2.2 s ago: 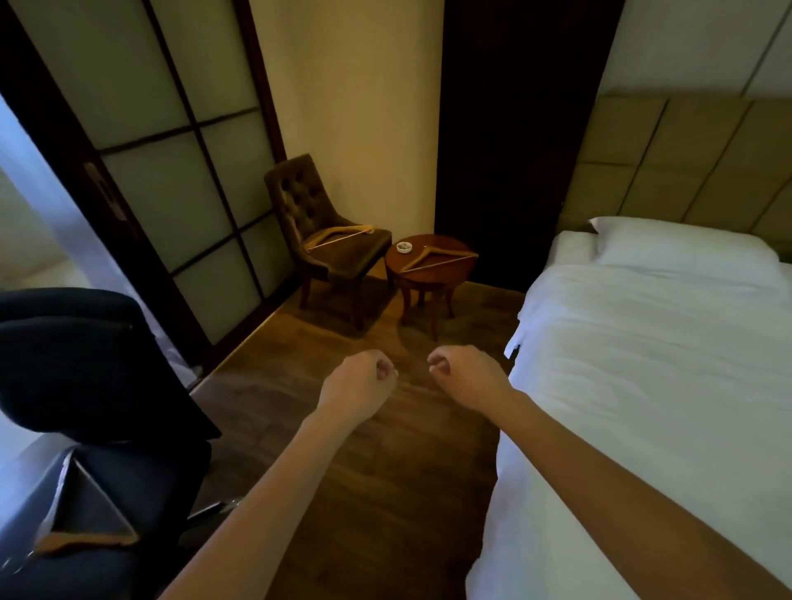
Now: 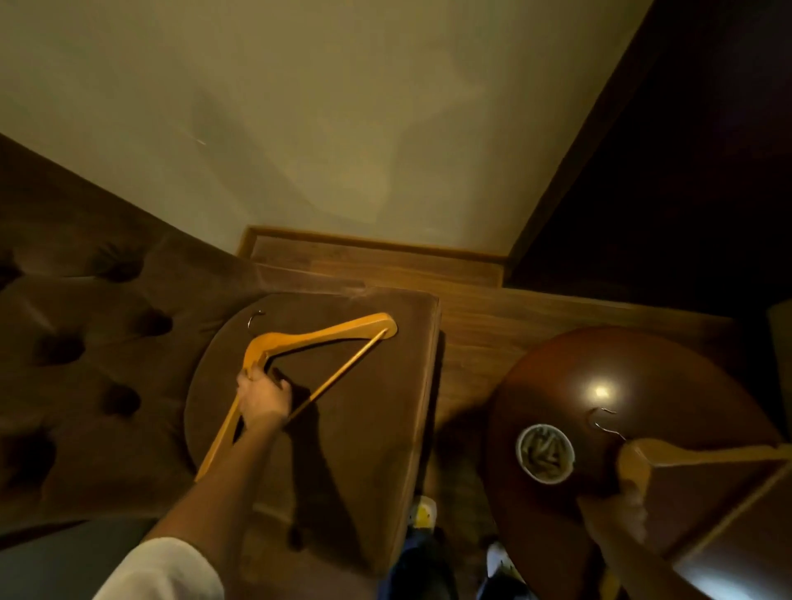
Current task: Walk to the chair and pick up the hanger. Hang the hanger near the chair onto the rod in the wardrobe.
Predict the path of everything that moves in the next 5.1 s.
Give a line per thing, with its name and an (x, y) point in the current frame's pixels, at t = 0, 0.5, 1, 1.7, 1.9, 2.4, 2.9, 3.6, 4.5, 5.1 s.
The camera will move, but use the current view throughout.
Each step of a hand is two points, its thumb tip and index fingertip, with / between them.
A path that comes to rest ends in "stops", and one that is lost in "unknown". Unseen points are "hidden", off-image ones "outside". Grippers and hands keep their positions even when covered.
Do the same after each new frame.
wide-shouldered wooden hanger: (272, 349) (275, 344) (295, 254) hidden hidden hidden hidden hidden hidden hidden
slim wooden hanger: hidden hidden (714, 377) outside hidden hidden hidden hidden hidden hidden
left hand: (284, 384)/(255, 372) (265, 376)/(258, 382) (320, 293)/(304, 273) unknown

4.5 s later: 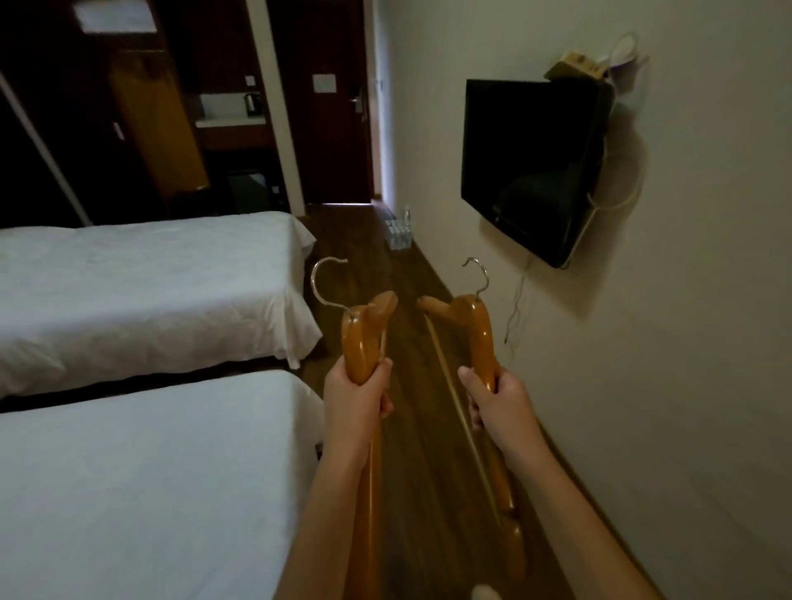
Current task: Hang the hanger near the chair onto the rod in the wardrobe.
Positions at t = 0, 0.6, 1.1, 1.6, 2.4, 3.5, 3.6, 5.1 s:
wide-shouldered wooden hanger: (364, 346) (369, 204) (348, 177) (330, 151) (294, 132) (221, 121) (212, 117) (115, 77)
slim wooden hanger: (479, 339) (420, 195) (392, 166) (368, 143) (331, 126) (242, 115) (232, 111) (128, 74)
left hand: (385, 360)/(387, 370) (386, 200)/(385, 208) (358, 170)/(358, 175) (339, 145)/(341, 150) (302, 126)/(302, 130) (231, 114)/(231, 116) (222, 111)/(222, 113) (117, 71)/(118, 73)
right hand: (462, 370)/(461, 385) (416, 205)/(416, 216) (388, 173)/(389, 179) (366, 148)/(366, 152) (331, 130)/(331, 131) (245, 118)/(245, 120) (235, 115)/(235, 117) (125, 71)/(124, 74)

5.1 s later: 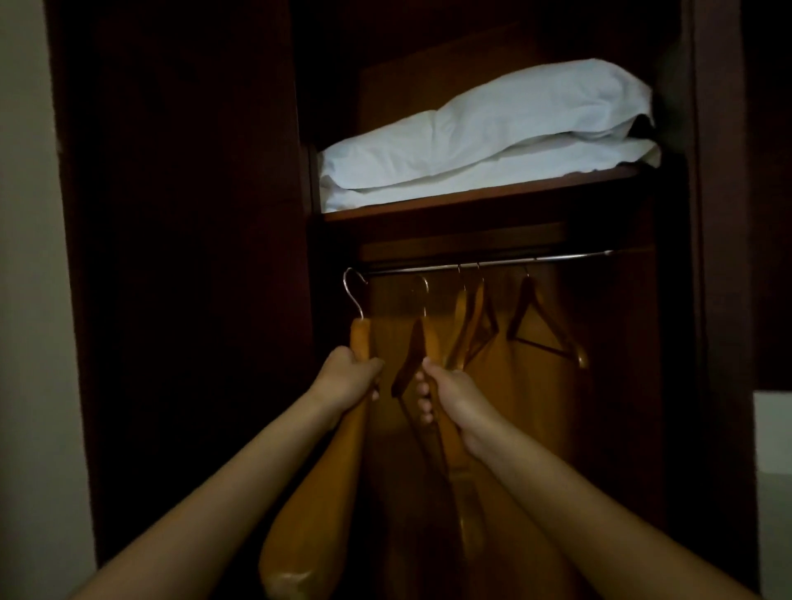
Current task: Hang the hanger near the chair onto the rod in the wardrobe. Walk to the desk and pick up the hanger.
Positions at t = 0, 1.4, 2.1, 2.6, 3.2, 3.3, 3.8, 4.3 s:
wide-shouldered wooden hanger: (351, 414) (399, 323) (408, 335) (399, 358) hidden hidden hidden hidden
slim wooden hanger: (437, 384) (436, 316) (437, 326) (428, 340) hidden hidden hidden hidden
left hand: (379, 361)/(379, 381) (420, 301)/(420, 309) (433, 309)/(429, 315) (433, 284)/(434, 275) outside outside unknown
right hand: (423, 359)/(415, 379) (435, 293)/(426, 303) (433, 307)/(426, 314) (438, 317)/(435, 321) outside outside unknown

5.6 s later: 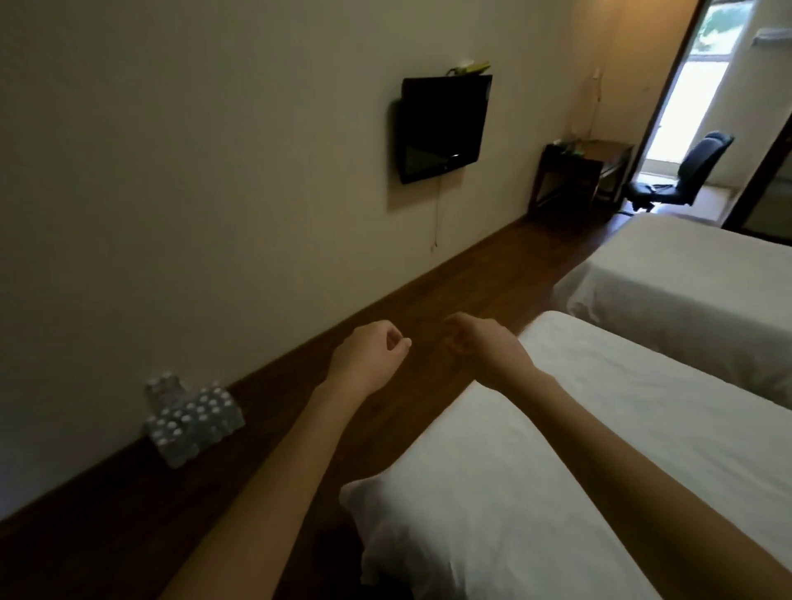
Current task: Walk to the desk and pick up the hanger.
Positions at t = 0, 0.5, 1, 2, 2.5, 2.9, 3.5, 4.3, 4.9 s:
left hand: (409, 336)/(401, 334) (325, 254)/(324, 256) (498, 253)/(501, 256) (506, 154)/(508, 158) (525, 135)/(526, 138) (533, 135)/(532, 138) (581, 137)/(580, 139) (623, 136)/(622, 138) (646, 141)/(646, 143)
right hand: (447, 339)/(443, 319) (345, 253)/(350, 249) (507, 274)/(518, 276) (515, 162)/(521, 165) (535, 142)/(537, 142) (545, 141)/(545, 144) (594, 144)/(594, 147) (632, 139)/(632, 141) (652, 144)/(654, 143)

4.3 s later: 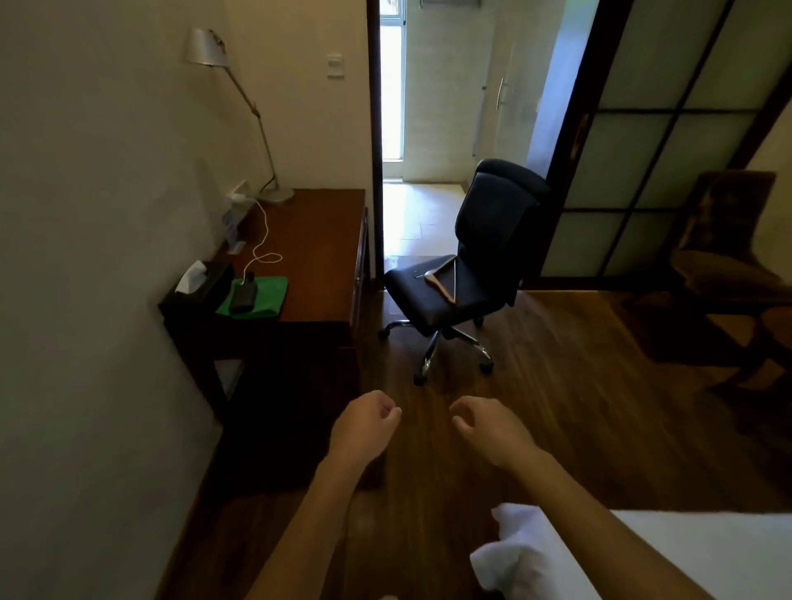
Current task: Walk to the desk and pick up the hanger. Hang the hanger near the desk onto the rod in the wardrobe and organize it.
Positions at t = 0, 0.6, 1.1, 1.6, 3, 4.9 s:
light wooden hanger with crossbar: (436, 280) (436, 280) (436, 280) (432, 279) (389, 184) hidden
left hand: (400, 407)/(399, 406) (425, 263)/(423, 265) (429, 231)/(428, 235) (424, 256)/(423, 258) (392, 161)/(402, 164) unknown
right hand: (453, 419)/(448, 407) (441, 267)/(441, 258) (442, 244)/(441, 242) (433, 272)/(436, 270) (413, 181)/(414, 180) unknown

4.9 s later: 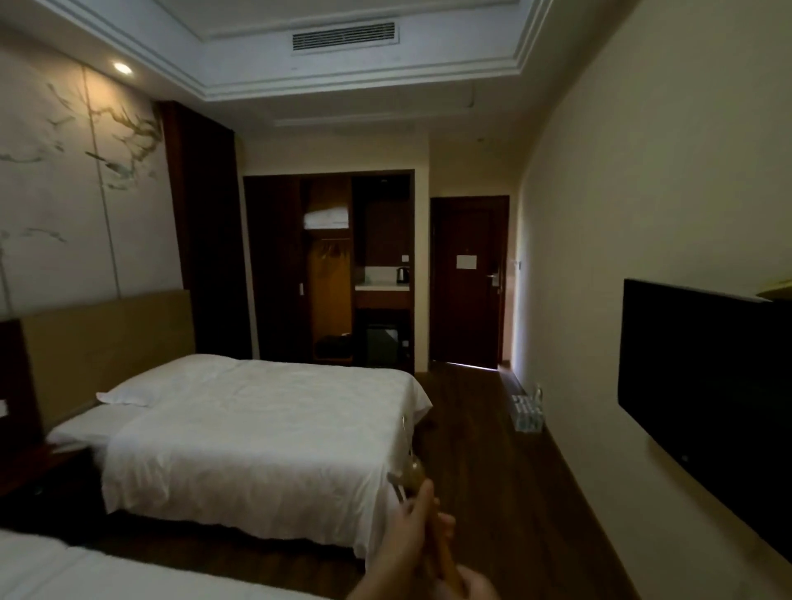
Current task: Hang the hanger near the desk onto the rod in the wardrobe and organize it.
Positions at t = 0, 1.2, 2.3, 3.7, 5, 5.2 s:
light wooden hanger with crossbar: hidden (444, 282) (443, 280) (361, 268) (333, 250) (333, 248)

